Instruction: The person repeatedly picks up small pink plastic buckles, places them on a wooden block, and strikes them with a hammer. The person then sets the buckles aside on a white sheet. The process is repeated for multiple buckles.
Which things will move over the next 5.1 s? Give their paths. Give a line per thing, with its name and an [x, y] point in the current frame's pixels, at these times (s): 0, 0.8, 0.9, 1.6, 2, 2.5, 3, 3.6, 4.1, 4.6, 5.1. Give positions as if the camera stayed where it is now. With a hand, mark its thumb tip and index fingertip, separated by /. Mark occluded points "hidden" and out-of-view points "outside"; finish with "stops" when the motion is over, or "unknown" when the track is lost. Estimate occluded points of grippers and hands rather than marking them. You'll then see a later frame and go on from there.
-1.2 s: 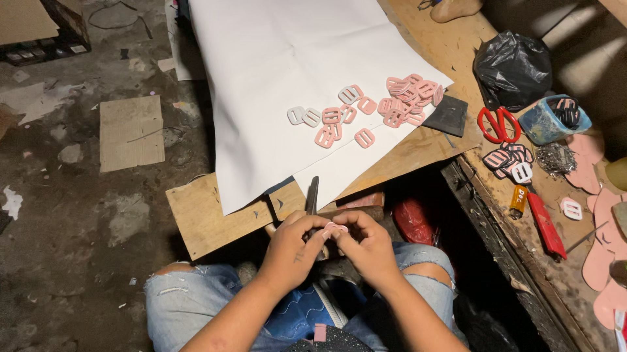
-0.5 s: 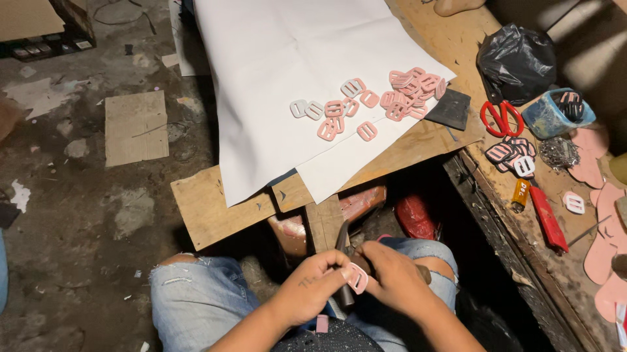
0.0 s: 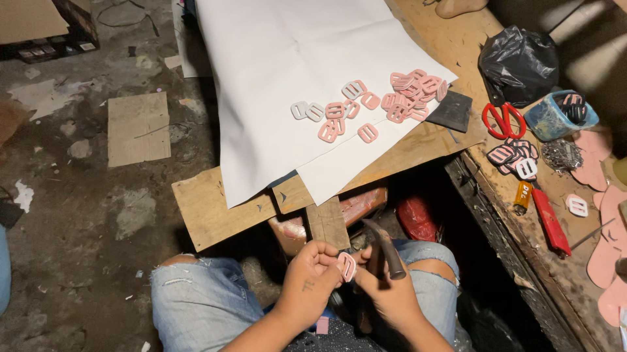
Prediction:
hammer with wooden handle: [382, 256] [342, 254] [343, 253] [355, 251] [354, 241] [339, 251] [337, 259] [337, 251] [355, 247] [322, 248] [329, 260]
pink buckle with white back: [347, 266] [305, 270] [300, 267] [304, 237] [306, 236] [302, 235] [306, 234] [307, 232] [302, 230] [309, 226] [395, 127]
left hand: [341, 263]/[340, 255] [300, 270]/[292, 237] [294, 268]/[288, 240] [306, 243]/[298, 235] [307, 244]/[298, 237] [304, 247]/[300, 230] [301, 242]/[303, 227] [304, 244]/[301, 226] [298, 231]/[294, 229] [301, 224]/[302, 220] [311, 231]/[310, 211]
right hand: [354, 271]/[361, 256] [331, 262]/[328, 241] [334, 263]/[331, 242] [356, 279]/[363, 248] [352, 264]/[361, 240] [344, 272]/[345, 251] [349, 278]/[350, 251] [343, 271]/[346, 245] [354, 267]/[360, 246] [332, 254]/[341, 234] [404, 129]/[408, 125]

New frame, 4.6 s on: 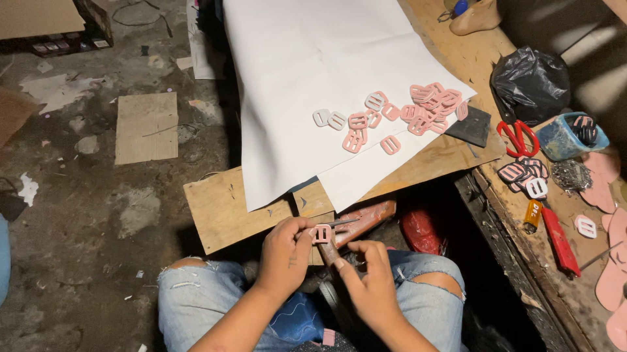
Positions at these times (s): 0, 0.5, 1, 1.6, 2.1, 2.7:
hammer with wooden handle: [331, 256] [338, 268] [337, 268] [357, 259] [356, 248] [351, 251]
pink buckle with white back: [321, 234] [406, 139] stops
pink plastic buckle: [390, 145] [390, 145] [379, 162] [300, 234] [317, 228] [319, 228]
left hand: [310, 231]/[311, 226] [321, 238]/[320, 218] [312, 240]/[310, 225] [294, 235]/[294, 226] [318, 240]/[312, 224] [316, 242]/[311, 225]
right hand: [339, 262]/[349, 242] [414, 142]/[418, 139] [381, 163]/[382, 161] [353, 284]/[364, 267] [355, 274]/[362, 243] [353, 276]/[357, 247]

